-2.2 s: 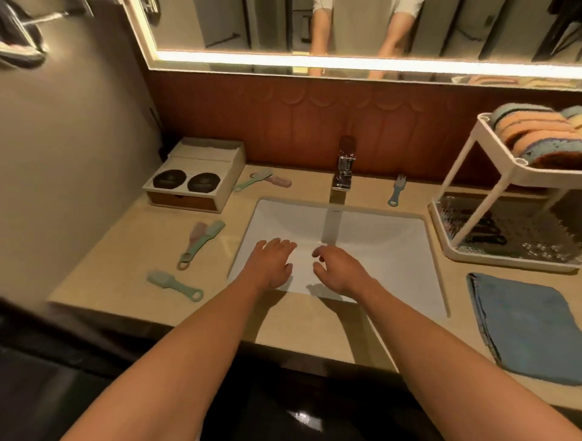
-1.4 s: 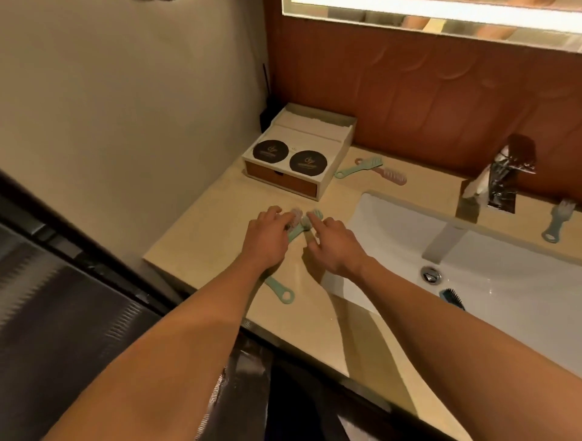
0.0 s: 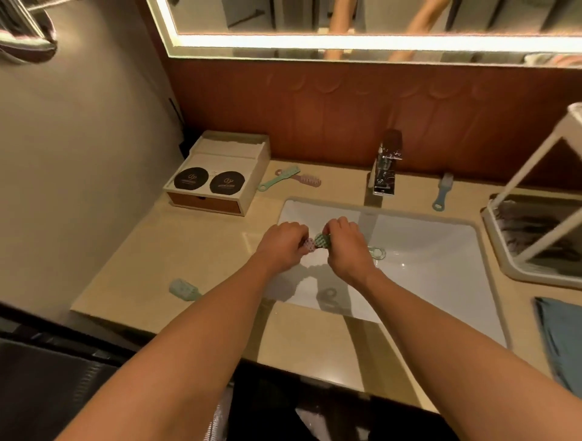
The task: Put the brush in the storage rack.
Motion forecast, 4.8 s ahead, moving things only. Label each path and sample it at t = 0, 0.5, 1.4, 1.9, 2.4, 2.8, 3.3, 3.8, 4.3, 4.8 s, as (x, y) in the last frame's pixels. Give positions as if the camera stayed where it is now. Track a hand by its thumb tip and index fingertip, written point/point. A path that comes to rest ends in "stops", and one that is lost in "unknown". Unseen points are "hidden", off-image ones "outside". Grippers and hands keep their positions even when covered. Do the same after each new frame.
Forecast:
small pink brush: (307, 246) (437, 253) hidden hidden hidden hidden hidden hidden hidden hidden
small green brush: (338, 245) (493, 275) (548, 255) hidden hidden hidden hidden hidden hidden hidden
left hand: (309, 244)/(302, 238) (431, 251)/(417, 249) (536, 233)/(534, 228) (498, 229)/(496, 224) (523, 231)/(516, 218) (560, 238)/(543, 221) (552, 234)/(535, 223) (519, 236)/(521, 222) (467, 249)/(470, 224) (403, 256)/(405, 228)
right hand: (338, 250)/(327, 233) (497, 286)/(474, 263) (565, 263)/(558, 244) (544, 247)/(551, 222) (543, 248)/(570, 228) (549, 247)/(556, 226) (545, 250)/(546, 229) (562, 256)/(563, 240) (542, 260)/(544, 255) (451, 254)/(451, 240)

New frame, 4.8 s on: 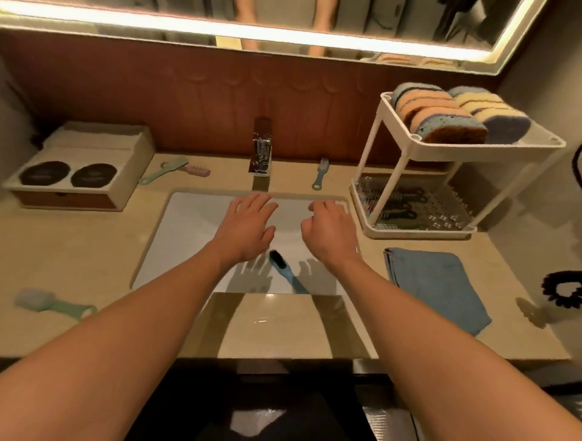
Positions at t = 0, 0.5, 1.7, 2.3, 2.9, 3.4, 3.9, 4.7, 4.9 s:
small green brush: (55, 304) (55, 304) (121, 243) (165, 199) (178, 198) (174, 202) (175, 195) hidden hidden
small pink brush: (190, 169) (190, 169) (190, 169) (190, 169) (187, 182) (183, 187) (184, 176) (276, 215) (313, 222)
left hand: (274, 225)/(275, 200) (137, 245)/(135, 219) (92, 254)/(99, 238) (144, 205)/(153, 190) (160, 199)/(168, 184) (157, 204)/(164, 186) (161, 201)/(172, 184) (263, 219)/(264, 216) (297, 216)/(295, 212)
right hand: (311, 217)/(313, 206) (177, 238)/(178, 226) (119, 221)/(125, 215) (176, 179)/(180, 172) (190, 181)/(179, 165) (185, 188)/(168, 174) (174, 175)/(177, 167) (268, 218)/(282, 207) (308, 223)/(323, 220)

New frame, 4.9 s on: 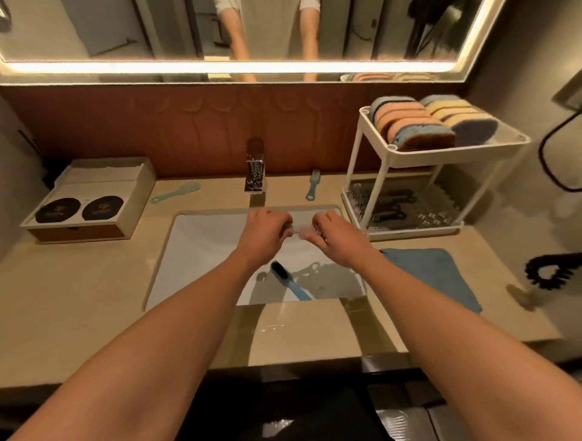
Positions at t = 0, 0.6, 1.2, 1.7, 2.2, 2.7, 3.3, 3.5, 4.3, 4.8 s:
small pink brush: (308, 231) (395, 228) (399, 210) hidden hidden hidden hidden hidden hidden hidden
left hand: (293, 228)/(291, 224) (341, 214)/(336, 213) (370, 200)/(369, 200) (392, 202)/(389, 199) (378, 203)/(378, 196) (376, 212)/(375, 203) (376, 212)/(373, 201) (379, 213)/(373, 201) (380, 201)/(376, 199) (358, 218)/(354, 215)
right hand: (303, 233)/(317, 229) (389, 227)/(396, 220) (404, 215)/(399, 209) (406, 227)/(397, 207) (402, 223)/(399, 203) (398, 220)/(393, 203) (395, 223)/(393, 204) (395, 220)/(393, 205) (400, 218)/(401, 207) (387, 226)/(385, 220)

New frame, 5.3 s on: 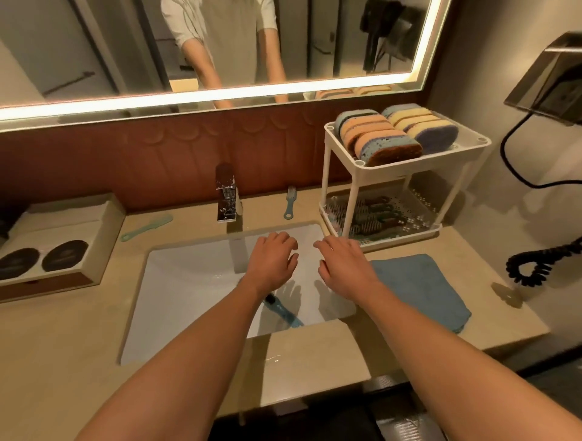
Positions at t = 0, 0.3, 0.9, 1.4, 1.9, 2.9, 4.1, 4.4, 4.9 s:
small green brush: (147, 227) (147, 227) (147, 227) (147, 227) (151, 240) (254, 241) (271, 221) (273, 221) (270, 225)
small blue-gray brush: (290, 202) (290, 202) (290, 202) (290, 202) (290, 202) (290, 202) (290, 199) (287, 209) (283, 214)
left hand: (298, 250)/(297, 243) (263, 246)/(263, 239) (182, 241)/(183, 235) (158, 231)/(159, 224) (159, 231)/(154, 218) (254, 238)/(248, 236) (272, 215)/(267, 210) (274, 214)/(269, 210) (272, 221)/(266, 213)
right hand: (320, 259)/(315, 241) (287, 258)/(280, 240) (205, 252)/(198, 237) (174, 241)/(170, 227) (169, 237)/(167, 224) (264, 239)/(260, 229) (282, 201)/(294, 197) (283, 211)/(290, 199) (285, 211)/(283, 206)

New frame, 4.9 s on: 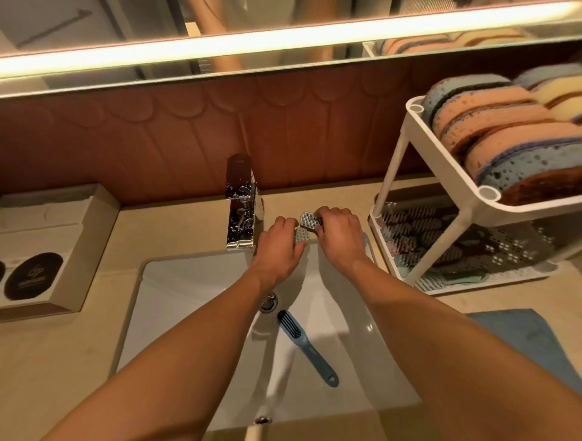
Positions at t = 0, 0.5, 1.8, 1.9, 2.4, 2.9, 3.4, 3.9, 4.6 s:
small green brush: (299, 235) (332, 283) (475, 285) (475, 287) (475, 282) (507, 313) (483, 275) hidden hidden
small blue-gray brush: (318, 224) (347, 264) (475, 260) (470, 263) (484, 265) hidden hidden hidden hidden
left hand: (304, 238)/(297, 224) (340, 288)/(331, 272) (481, 284)/(470, 274) (479, 289)/(470, 277) (482, 283)/(471, 274) (495, 255)/(490, 280) (472, 261)/(463, 283) (473, 277)/(456, 281) (471, 323)/(459, 282)
right hand: (322, 223)/(320, 214) (349, 272)/(351, 259) (482, 264)/(470, 256) (476, 268)/(464, 260) (481, 271)/(470, 265) (508, 274)/(502, 272) (492, 265)/(487, 256) (495, 268)/(479, 262) (490, 305)/(480, 270)

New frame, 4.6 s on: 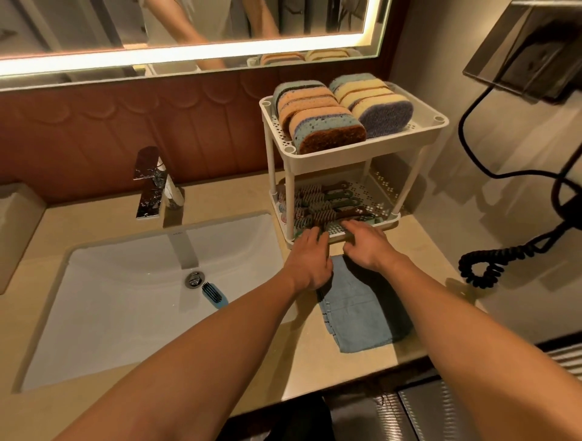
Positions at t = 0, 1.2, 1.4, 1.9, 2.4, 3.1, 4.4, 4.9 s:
long blue brush with dark bristles: (219, 300) (219, 300) (219, 300) (219, 300) (190, 293) (231, 293) (374, 186) (369, 180)
left hand: (331, 257)/(326, 231) (233, 294)/(230, 264) (217, 297)/(216, 270) (207, 306)/(213, 290) (208, 305)/(211, 292) (244, 292)/(241, 254) (345, 226)/(350, 221) (359, 211)/(359, 191)
right hand: (345, 244)/(342, 222) (251, 286)/(247, 261) (235, 293)/(232, 271) (223, 303)/(226, 287) (223, 307)/(229, 298) (259, 280)/(270, 277) (366, 210)/(368, 213) (373, 201)/(370, 200)

